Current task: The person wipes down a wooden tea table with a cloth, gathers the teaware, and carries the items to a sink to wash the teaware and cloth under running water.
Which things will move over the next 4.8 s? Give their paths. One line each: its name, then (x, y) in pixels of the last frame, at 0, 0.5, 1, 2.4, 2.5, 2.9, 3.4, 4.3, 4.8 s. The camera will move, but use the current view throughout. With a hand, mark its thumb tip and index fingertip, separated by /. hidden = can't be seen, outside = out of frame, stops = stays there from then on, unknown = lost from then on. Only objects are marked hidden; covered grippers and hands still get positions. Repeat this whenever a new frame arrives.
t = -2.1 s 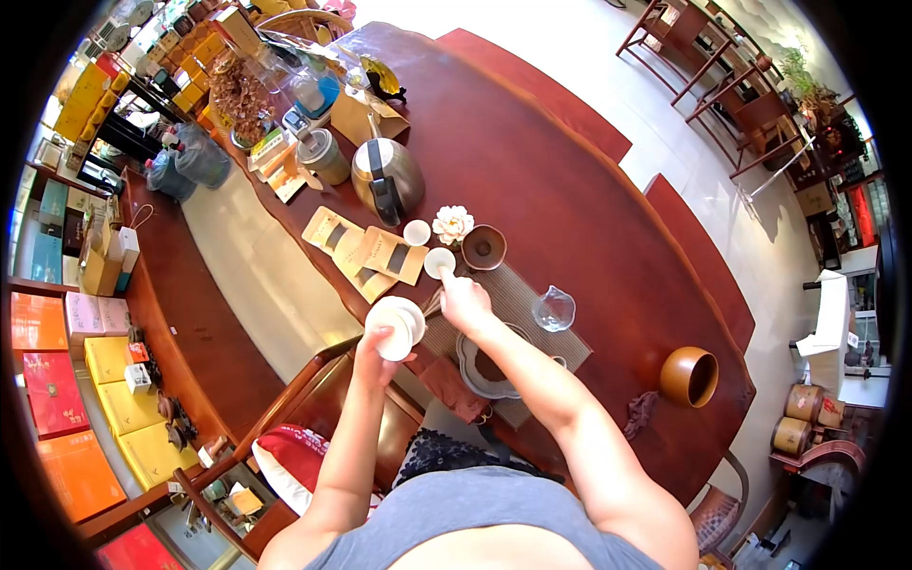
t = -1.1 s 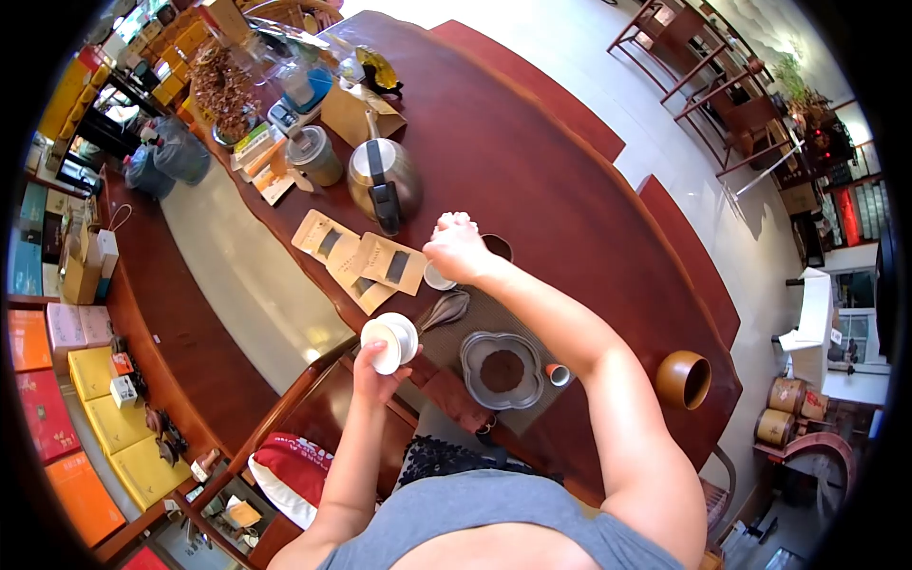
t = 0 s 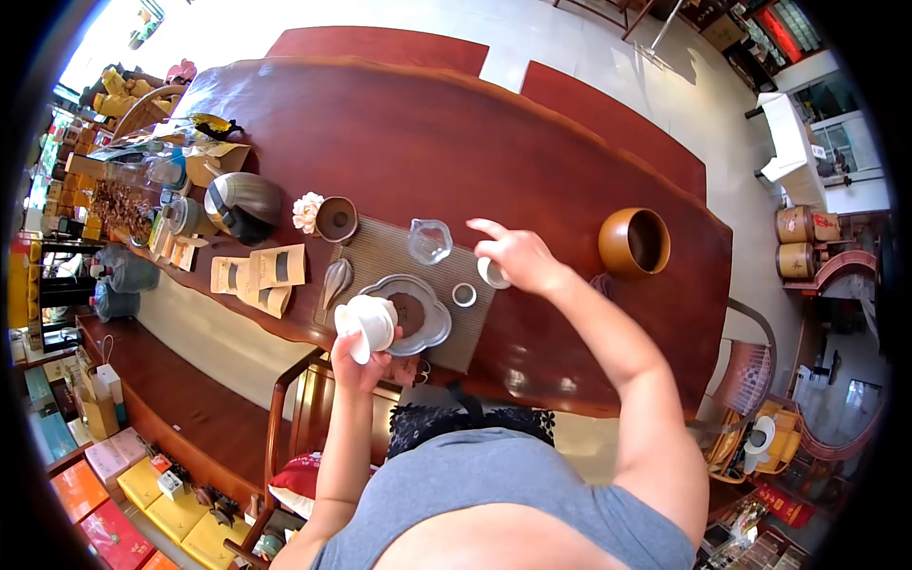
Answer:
white gaiwan bowl: (373, 321) (403, 344) (464, 331) (520, 335) (522, 335) (510, 341) (486, 349) (496, 327) (509, 328)
white gaiwan lid: (352, 333) (381, 353) (438, 333) (504, 337) (507, 337) (495, 344) (472, 352) (479, 327) (493, 328)
small white teacup: (493, 271) (468, 275) (572, 344) (571, 323) (568, 322) (575, 339) (528, 332) (535, 332) (543, 334)
small round tea strainer: (463, 295) (463, 295) (463, 295) (463, 295) (463, 295) (463, 295) (463, 295) (541, 335) (543, 334)
clear glass pitcher: (429, 241) (428, 241) (575, 310) (573, 285) (567, 284) stops
left hand: (351, 331)/(367, 301) (382, 353)/(398, 326) (441, 333)/(457, 312) (509, 335)/(516, 311) (513, 335)/(518, 310) (499, 341)/(503, 318) (476, 350)/(479, 325) (484, 329)/(490, 304) (498, 325)/(508, 303)
right hand: (493, 259)/(492, 257) (457, 264)/(455, 264) (584, 332)/(585, 281) (578, 312)/(573, 282) (573, 310)/(565, 283) (584, 329)/(584, 306) (531, 329)/(541, 320) (539, 345)/(548, 323) (572, 303)/(584, 295)

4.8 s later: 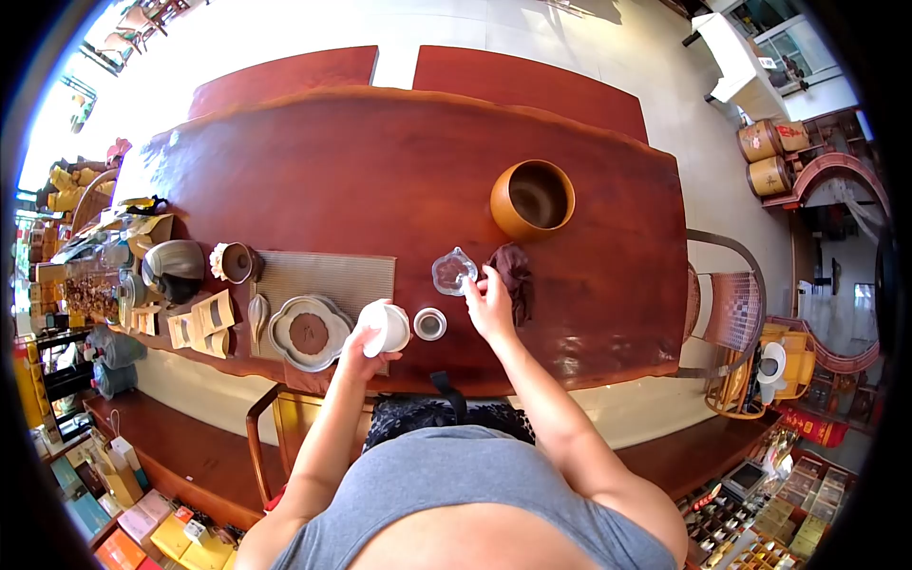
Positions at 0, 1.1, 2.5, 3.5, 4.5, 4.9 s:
white gaiwan bowl: (390, 326) (389, 310) (442, 298) (715, 418) (791, 295) (797, 208)
white gaiwan lid: (373, 329) (372, 311) (428, 296) (718, 410) (790, 291) (796, 204)
small white teacup: (429, 325) (447, 319) (551, 340) (740, 475) (823, 308) (817, 230)
clear glass pitcher: (455, 272) (441, 264) (521, 312) (750, 454) (820, 295) (813, 219)
dark brown cloth: (513, 279) (513, 279) (534, 275) (745, 454) (817, 295) (808, 224)
left hand: (373, 326)/(388, 301) (370, 308)/(393, 289) (431, 293)/(444, 287) (720, 410)/(716, 415) (793, 292)/(790, 291) (799, 206)/(795, 205)
right hand: (466, 283)/(483, 272) (452, 306)/(438, 274) (543, 322)/(540, 327) (744, 466)/(745, 464) (821, 304)/(820, 301) (814, 226)/(812, 224)

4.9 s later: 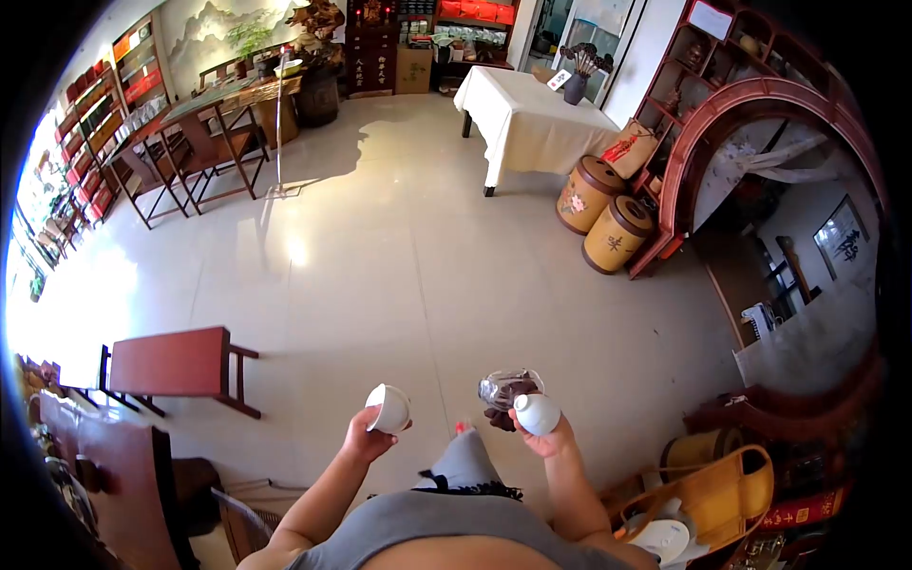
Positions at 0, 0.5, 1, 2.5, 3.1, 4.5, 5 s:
white gaiwan bowl: (392, 409) (377, 242) (398, 128) (450, 49) (501, 50) (616, 80) (625, 81)
white gaiwan lid: (375, 405) (376, 198) (400, 93) (454, 33) (505, 36) (618, 70) (628, 72)
small white teacup: (537, 413) (480, 162) (463, 84) (477, 39) (518, 42) (630, 78) (645, 74)
clear glass pitcher: (509, 389) (459, 154) (451, 79) (474, 36) (517, 40) (630, 76) (644, 72)
dark brown cloth: (506, 405) (463, 160) (453, 82) (477, 38) (519, 41) (632, 77) (647, 73)
left hand: (376, 408)/(397, 397) (376, 196)/(388, 197) (402, 91)/(408, 95) (455, 32)/(458, 35) (505, 36)/(507, 38) (618, 69)/(620, 72) (629, 71)/(630, 73)
right hand: (529, 402)/(520, 397) (478, 154)/(468, 155) (462, 81)/(458, 80) (480, 38)/(477, 38) (520, 42)/(519, 42) (631, 78)/(631, 78) (645, 73)/(644, 73)

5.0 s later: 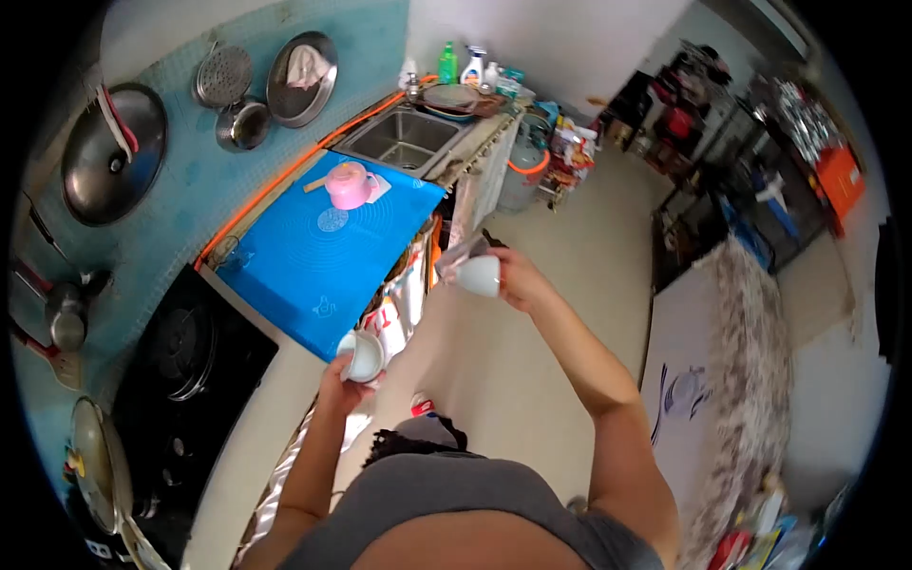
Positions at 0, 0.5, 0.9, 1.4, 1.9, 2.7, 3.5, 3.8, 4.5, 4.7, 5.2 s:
white gaiwan bowl: (365, 356) (360, 258) (355, 260) (349, 258) (349, 256) (347, 257) (341, 235) stops
white gaiwan lid: (348, 353) (356, 238) (352, 231) (344, 228) (343, 228) (340, 228) (321, 220) (306, 262) stops
small white teacup: (479, 275) (400, 190) (393, 197) (395, 193) (374, 203) (387, 204) stops
small round tea strainer: hidden (402, 188) (395, 194) (397, 190) (377, 202) (388, 202) stops
clear glass pitcher: (460, 256) hidden hidden hidden hidden (350, 193) (350, 193) (350, 193) (352, 201) (353, 199) (403, 117)
dark brown cloth: (487, 244) (389, 167) (377, 176) (377, 174) (370, 181) (370, 181) (370, 181) (365, 187) (438, 142) (448, 131) (423, 106)
left hand: (345, 353)/(363, 344) (354, 231)/(352, 234) (350, 226)/(339, 234) (344, 222)/(330, 231) (343, 222)/(329, 232) (339, 226)/(330, 232) (321, 225)/(306, 229) (306, 267)/(292, 274) (355, 201)/(339, 197) (345, 197)/(343, 202) (397, 120)/(399, 123)
right hand: (478, 261)/(470, 260) (398, 183)/(392, 181) (391, 193)/(377, 185) (397, 193)/(382, 179) (376, 204)/(367, 196) (386, 202)/(389, 202) (347, 195)/(337, 186) (375, 178)/(370, 170) (435, 125)/(429, 131) (442, 112)/(437, 119) (412, 97)/(411, 90)

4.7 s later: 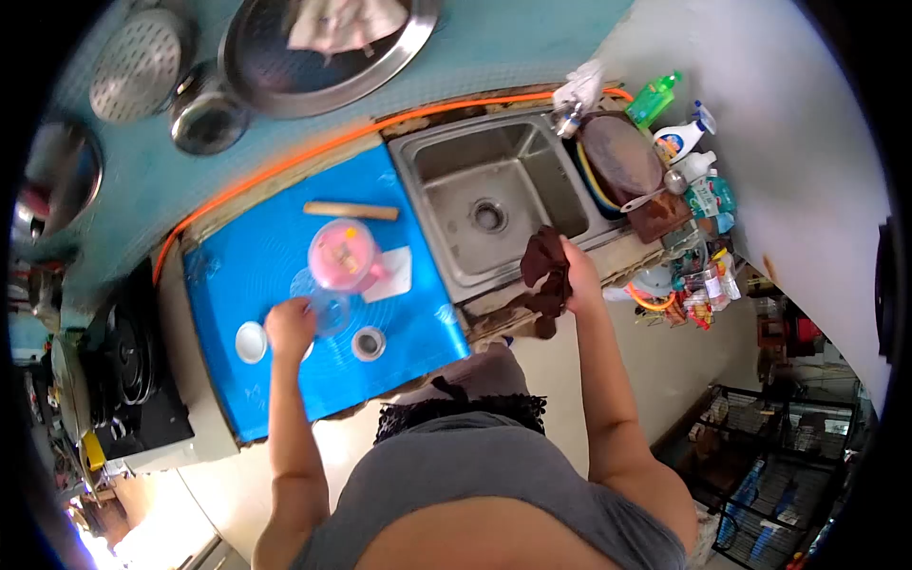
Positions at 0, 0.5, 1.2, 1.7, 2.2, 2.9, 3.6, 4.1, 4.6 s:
clear glass pitcher: (326, 309) (520, 160) (530, 161) (526, 159) (536, 176) (533, 161) (524, 155) (534, 171) (534, 172)
dark brown cloth: (546, 276) (572, 149) (544, 205) (543, 192) (550, 208) (544, 198) (538, 186) (548, 204) (543, 208)
pink lidded container: (345, 256) (345, 256) (345, 256) (344, 252) (243, 240) (226, 240) stops
wooden rolling pin: (351, 211) (351, 211) (351, 211) (351, 211) (351, 211) (354, 194) (198, 285) (176, 310) (170, 282)
left hand: (310, 312)/(309, 310) (505, 165)/(506, 170) (525, 164)/(510, 156) (376, 255)/(321, 231) (253, 225)/(207, 231) (345, 204)/(347, 189) (206, 285)/(201, 284) (176, 315)/(177, 315) (188, 278)/(169, 278)
right hand: (564, 238)/(546, 240) (565, 126)/(573, 108) (535, 177)/(530, 179) (537, 162)/(534, 162) (546, 180)/(542, 177) (541, 163)/(540, 166) (531, 155)/(535, 151) (543, 174)/(546, 172) (541, 177)/(538, 178)

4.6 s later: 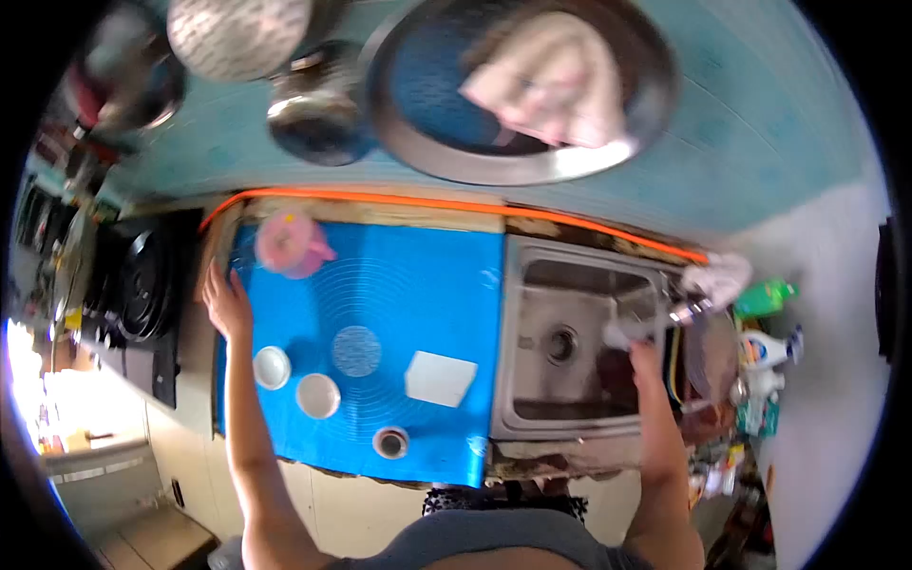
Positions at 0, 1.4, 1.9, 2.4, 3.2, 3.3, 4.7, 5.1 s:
dark brown cloth: (616, 370) (629, 348) (632, 347) (632, 349) (639, 333) (640, 330) (648, 318) (643, 354)
left hand: (232, 271)/(211, 259) (629, 318)/(621, 322) (629, 308)/(621, 305) (627, 313)/(620, 309) (613, 306)/(627, 311) (613, 303)/(631, 307) (620, 308)/(619, 311) (624, 311)/(638, 320)
right hand: (631, 341)/(627, 339) (632, 358)/(623, 343) (628, 346)/(621, 327) (628, 346)/(623, 334) (636, 356)/(636, 338) (637, 350)/(638, 330) (646, 332)/(652, 317) (647, 306)/(635, 309)

